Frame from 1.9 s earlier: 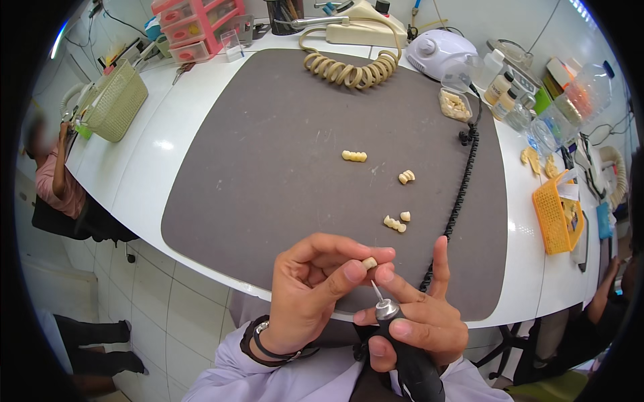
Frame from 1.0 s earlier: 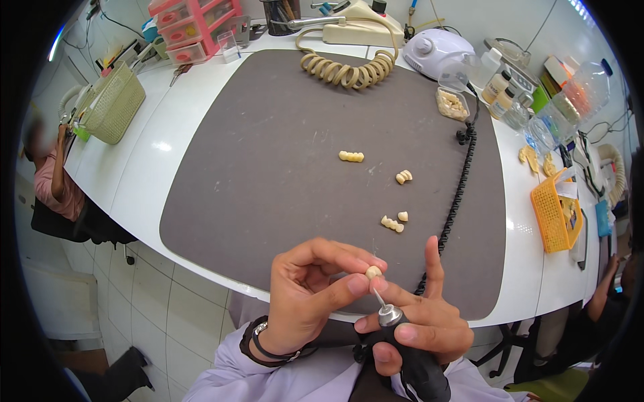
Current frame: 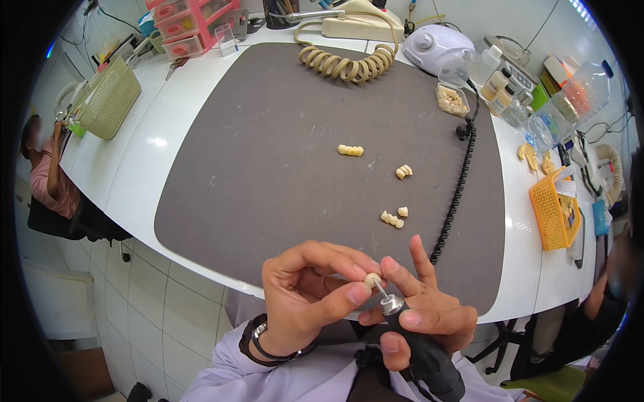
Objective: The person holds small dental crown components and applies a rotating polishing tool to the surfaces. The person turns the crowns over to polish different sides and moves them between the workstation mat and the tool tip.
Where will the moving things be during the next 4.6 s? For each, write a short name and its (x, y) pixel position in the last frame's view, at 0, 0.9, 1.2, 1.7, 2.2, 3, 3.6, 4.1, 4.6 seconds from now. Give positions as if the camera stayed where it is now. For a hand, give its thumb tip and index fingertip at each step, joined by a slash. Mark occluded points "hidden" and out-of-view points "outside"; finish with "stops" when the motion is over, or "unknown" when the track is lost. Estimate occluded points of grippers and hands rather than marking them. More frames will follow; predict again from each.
right hand: (371, 334)/(405, 315) (374, 335)/(410, 316) (375, 336)/(410, 316) (373, 332)/(410, 314) (377, 334)/(409, 314) (378, 330)/(409, 311) (376, 333)/(410, 311) (376, 333)/(412, 309) (386, 337)/(419, 311)

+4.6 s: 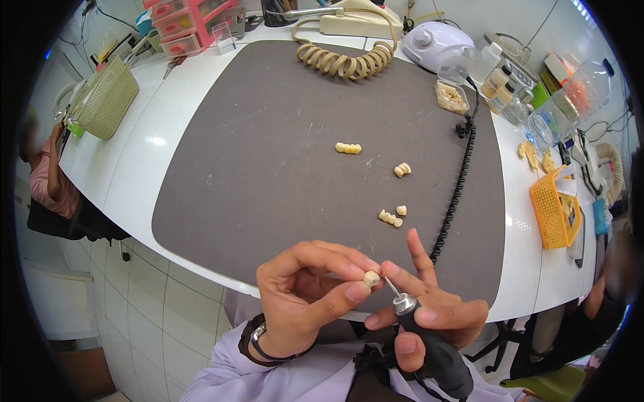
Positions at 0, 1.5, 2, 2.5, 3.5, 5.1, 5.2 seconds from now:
single ivory dental crown: (371, 278) (373, 284) (371, 284) (375, 271) (322, 225) stops
black rotary polishing handpiece: (438, 352) (437, 358) (435, 358) (437, 355) (460, 337) (444, 338) (443, 337)
left hand: (359, 288)/(350, 273) (360, 290)/(352, 274) (359, 291)/(351, 274) (367, 286)/(353, 263) (252, 372)/(248, 303) (247, 258)/(231, 293) (242, 257)/(229, 293)
right hand: (385, 338)/(418, 312) (379, 350)/(412, 321) (385, 347)/(410, 321) (385, 346)/(417, 321) (444, 323)/(470, 288) (409, 325)/(448, 298) (408, 325)/(448, 297)

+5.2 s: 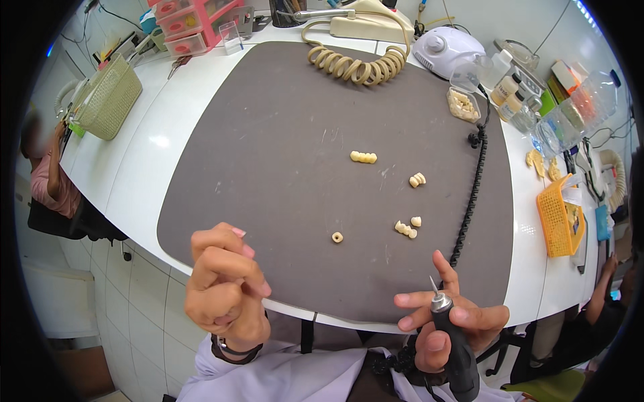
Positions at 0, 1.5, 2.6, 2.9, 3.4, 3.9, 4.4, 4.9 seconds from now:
single ivory dental crown: (337, 237) (337, 237) (340, 252) (337, 251) (343, 267) (352, 286) (349, 295) (347, 293)
black rotary polishing handpiece: (457, 348) (454, 357) (446, 350) (443, 349) (445, 348) (422, 357) (416, 364) (409, 362)
left hand: (256, 271)/(243, 307) (271, 322)/(277, 298) (336, 264)/(339, 243) (334, 258)/(331, 240) (341, 264)/(338, 254) (349, 293)/(338, 277) stops
right hand: (423, 337)/(462, 310) (405, 344)/(451, 319) (405, 332)/(442, 306) (409, 327)/(447, 300) (408, 320)/(446, 292) (374, 345)/(406, 314) (365, 343)/(388, 324) (355, 340)/(379, 320)

